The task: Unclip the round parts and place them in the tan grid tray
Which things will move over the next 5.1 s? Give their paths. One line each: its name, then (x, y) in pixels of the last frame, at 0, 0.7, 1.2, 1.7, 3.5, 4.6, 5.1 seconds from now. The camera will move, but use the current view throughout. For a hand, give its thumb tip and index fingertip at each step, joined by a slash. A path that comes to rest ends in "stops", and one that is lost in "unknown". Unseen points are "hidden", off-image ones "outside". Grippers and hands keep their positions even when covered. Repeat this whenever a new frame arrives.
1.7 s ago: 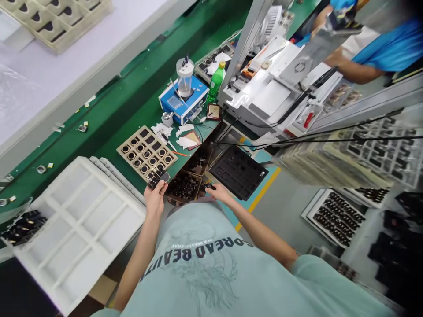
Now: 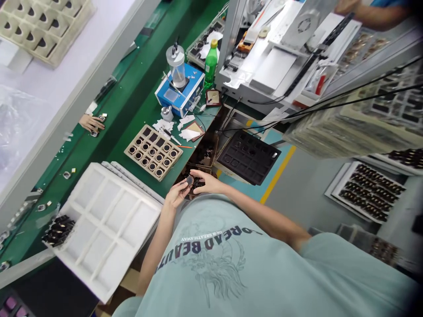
round gold-rimmed part: (190, 180) (200, 152) (203, 151) (199, 150) (163, 150) stops
round gold-rimmed part: hidden hidden hidden hidden (138, 210) (139, 185) (145, 172)
left hand: (190, 184)/(187, 180) (198, 149)/(200, 148) (202, 143)/(201, 143) (200, 152)/(200, 154) (147, 197)/(155, 198) (141, 179)/(146, 182) (144, 170)/(148, 173)
right hand: (193, 190)/(190, 172) (221, 138)/(221, 141) (224, 137)/(219, 146) (200, 146)/(200, 147) (161, 152)/(163, 147) (155, 172)/(155, 165) (155, 171)/(150, 165)

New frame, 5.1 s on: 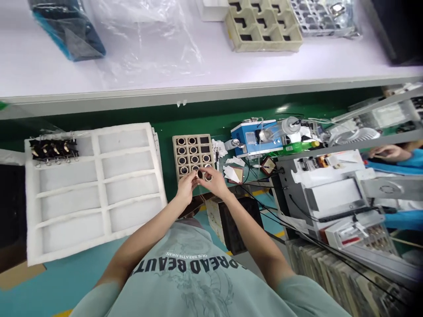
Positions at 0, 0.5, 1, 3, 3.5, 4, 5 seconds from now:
round gold-rimmed part: (200, 174) (203, 153) (204, 153) (222, 147) stops
round gold-rimmed part: hidden hidden hidden (240, 194) (267, 208) (253, 207) (230, 205)
black binder clip: hidden hidden hidden (250, 193) (272, 212) (256, 227) hidden
left hand: (196, 169)/(195, 174) (182, 197)/(184, 202) (182, 199)/(184, 203) (239, 200)/(237, 197) unknown
right hand: (200, 177)/(199, 167) (208, 154)/(207, 152) (208, 156)/(210, 150) (247, 195)/(234, 196) (265, 222)/(266, 211) (246, 229)/(245, 220) (232, 207)/(230, 199)

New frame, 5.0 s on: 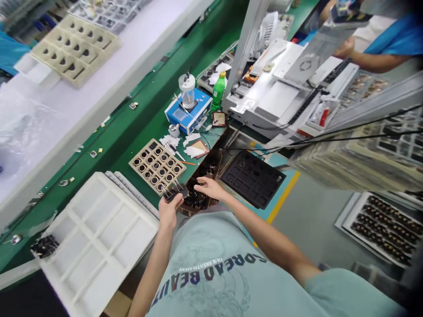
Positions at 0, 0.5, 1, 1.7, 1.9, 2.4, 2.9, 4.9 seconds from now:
round gold-rimmed part: (178, 191) (195, 199) (201, 204) (192, 193) (198, 193) (206, 172) (201, 176) hidden
left hand: (181, 193)/(174, 192) (196, 202)/(190, 189) (209, 216)/(208, 196) (190, 194)/(189, 192) (198, 184)/(199, 185) (206, 166)/(205, 167) (201, 176)/(201, 181) (154, 190)/(159, 190)
right hand: (192, 188)/(193, 181) (197, 179)/(195, 178) (195, 198)/(198, 200) (190, 202)/(188, 186) (201, 186)/(203, 179) (224, 171)/(228, 164) (202, 180)/(198, 170) unknown

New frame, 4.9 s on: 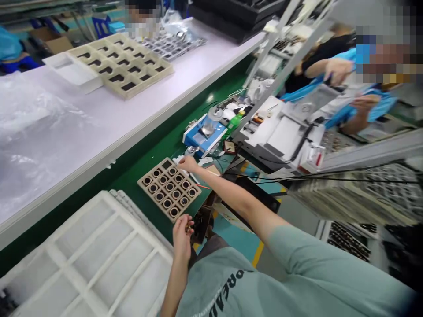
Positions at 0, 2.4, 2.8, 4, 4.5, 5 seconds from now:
round gold-rimmed part: (188, 225) (262, 199) (262, 207) (182, 254) (203, 211) (204, 204)
tan grid tray with dark pockets: hidden outside outside (173, 202) (197, 191) (197, 191)
left hand: (187, 216)/(186, 217) (255, 191)/(254, 188) (258, 199)/(254, 196) (177, 244)/(176, 246) (201, 210)/(197, 211) (204, 207)/(202, 207)

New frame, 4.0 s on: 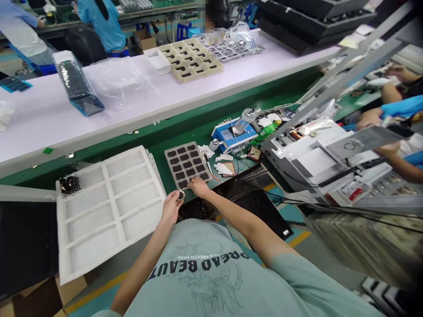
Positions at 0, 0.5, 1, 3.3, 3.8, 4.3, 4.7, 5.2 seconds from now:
round gold-rimmed part: (180, 195) (208, 177) (212, 176) hidden hidden hidden (223, 168) (223, 168)
round gold-rimmed part: hidden hidden hidden (226, 166) (251, 172) (229, 182) (228, 180) (236, 190)
tan grid tray with dark pockets: (188, 165) (208, 156) stops
black binder clip: hidden hidden hidden hidden hidden (234, 178) (241, 197) hidden
black binder clip: hidden hidden hidden hidden hidden hidden (223, 190) (229, 199)
left hand: (179, 191)/(178, 193) (206, 179)/(202, 179) (210, 179)/(208, 179) unknown
right hand: (190, 186)/(187, 185) (205, 184)/(205, 175) (207, 180)/(207, 175) (234, 162)/(230, 168) (252, 174)/(253, 177) (229, 182)/(232, 182) (230, 197)/(232, 196) (224, 201)/(226, 210)

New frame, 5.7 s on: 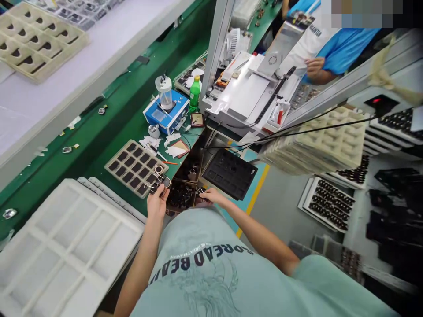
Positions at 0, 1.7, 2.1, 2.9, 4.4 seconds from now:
round gold-rimmed part: (166, 182) (188, 201) (183, 207) (178, 193) (192, 160)
left hand: (164, 185)/(159, 184) (187, 202)/(182, 188) (186, 212)/(183, 197) (174, 194)/(171, 191) (191, 157)/(192, 156)
right hand: (199, 195)/(203, 200) (173, 189)/(174, 187) (175, 192)/(176, 195) (178, 202)/(176, 184) (213, 170)/(215, 165)

